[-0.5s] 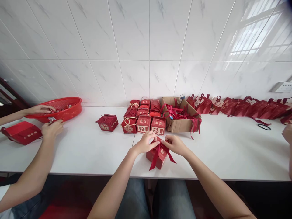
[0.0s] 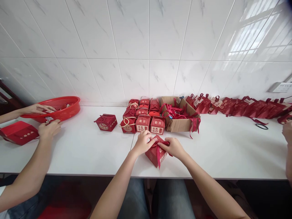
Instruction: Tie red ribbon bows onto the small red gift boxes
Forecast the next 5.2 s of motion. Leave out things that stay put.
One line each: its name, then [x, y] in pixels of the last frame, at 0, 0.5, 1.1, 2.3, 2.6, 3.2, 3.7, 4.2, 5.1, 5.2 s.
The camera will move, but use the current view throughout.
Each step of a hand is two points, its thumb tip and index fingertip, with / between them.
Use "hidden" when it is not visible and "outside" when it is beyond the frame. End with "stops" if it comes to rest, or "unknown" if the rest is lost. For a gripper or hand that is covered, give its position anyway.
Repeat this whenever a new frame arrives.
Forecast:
red gift box with tied ribbon bow: [156, 153] [156, 153] [155, 154] [157, 154] [157, 155] [155, 155] [154, 155] [155, 155] [162, 153] [173, 152]
left hand: [156, 139]/[153, 143] [156, 136]/[154, 142] [161, 140]/[155, 145] [157, 136]/[153, 146] [157, 138]/[156, 144] [155, 139]/[154, 145] [156, 140]/[153, 145] [155, 140]/[152, 145] [148, 150]/[153, 154] [150, 152]/[154, 154]
right hand: [158, 143]/[169, 146] [162, 140]/[166, 144] [161, 142]/[166, 144] [159, 140]/[168, 144] [157, 142]/[167, 146] [158, 141]/[166, 144] [158, 142]/[166, 145] [159, 141]/[165, 144] [158, 162]/[172, 146] [169, 159]/[183, 147]

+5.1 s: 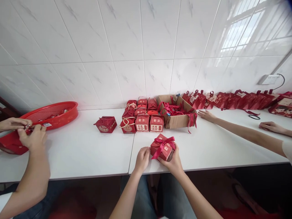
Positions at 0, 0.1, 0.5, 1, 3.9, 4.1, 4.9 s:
red gift box with tied ribbon bow: [162, 148] [173, 146] [210, 140] [210, 128] [193, 104] stops
left hand: [149, 147]/[154, 151] [151, 149]/[155, 151] [153, 150]/[154, 151] [152, 150]/[154, 151] [151, 159]/[152, 150] [152, 157]/[148, 147] [159, 148]/[148, 140]
right hand: [160, 157]/[172, 142] [169, 154]/[182, 141] [204, 143]/[220, 138] [203, 131]/[218, 126] unknown

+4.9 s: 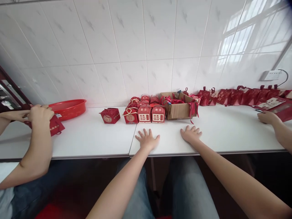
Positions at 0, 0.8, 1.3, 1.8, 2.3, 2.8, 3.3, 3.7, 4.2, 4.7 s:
red gift box with red cord handle: [110, 116] [110, 116] [110, 116] [110, 116] [110, 116] [110, 115] [120, 104] [164, 122] [165, 124] [165, 124]
left hand: [159, 134]/[149, 130] [161, 132]/[150, 127] [158, 127]/[146, 123] [155, 122]/[150, 123] [150, 120]/[148, 128] [118, 117]/[102, 114] [125, 108]/[105, 99] [163, 126]/[156, 110] [153, 116]/[155, 118] [147, 112]/[153, 117]
right hand: [182, 130]/[189, 127] [160, 127]/[168, 124] [160, 124]/[168, 121] [158, 121]/[167, 118] [157, 121]/[167, 120] [159, 122]/[164, 121] [161, 123]/[163, 120] [178, 115]/[175, 113] [187, 113]/[185, 112] [192, 111]/[189, 111]

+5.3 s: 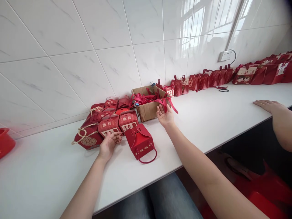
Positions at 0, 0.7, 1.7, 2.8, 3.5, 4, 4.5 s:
long red ribbon strip: [164, 104] [154, 108] [150, 110] [160, 102] [154, 108] [153, 148] outside
left hand: [110, 131]/[122, 133] [113, 131]/[123, 133] [115, 132]/[123, 134] [115, 133]/[123, 135] [114, 133]/[122, 135] [111, 138]/[114, 139] outside
right hand: [167, 104]/[164, 105] [149, 115]/[151, 115] [144, 119]/[150, 120] [169, 107]/[174, 104] [157, 112]/[157, 114] unknown

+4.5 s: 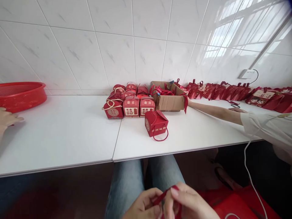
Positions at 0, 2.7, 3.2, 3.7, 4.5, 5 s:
long red ribbon strip: [167, 196] [174, 162] [176, 130] [180, 128] stops
right hand: [174, 180]/outside [228, 114]/[228, 115] [166, 108]/[172, 111] [170, 111]/[177, 114] [165, 116]/[173, 119] [164, 117]/[171, 121]

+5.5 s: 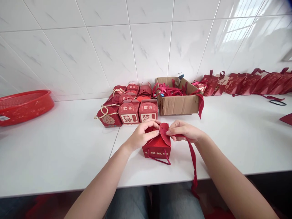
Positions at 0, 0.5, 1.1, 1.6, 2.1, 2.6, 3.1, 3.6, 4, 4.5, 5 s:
red gift box with red cord handle: [157, 143] [154, 143] [154, 143] [154, 143] [152, 142] stops
long red ribbon strip: [192, 152] [177, 143] [174, 146] [170, 145] [166, 147] [166, 146] [165, 145] [158, 136] [152, 133] [150, 128] [124, 118]
left hand: [159, 132]/[161, 134] [133, 110]/[137, 112] [151, 110]/[154, 110] [151, 139]/[148, 127] [135, 124]/[136, 112] [136, 123]/[140, 119] [136, 119]/[135, 124] [116, 105]/[117, 106] [98, 100]/[101, 103] [98, 62]/[103, 69] [107, 59]/[112, 69]
right hand: [166, 133]/[176, 142] [165, 131]/[181, 139] [157, 114]/[160, 117] [152, 116]/[165, 119] [148, 122]/[162, 122] [144, 123]/[154, 127] [144, 117]/[157, 120] [173, 189]/[160, 182] [193, 139]/[188, 135] [168, 86]/[185, 103] [156, 109]/[169, 118]

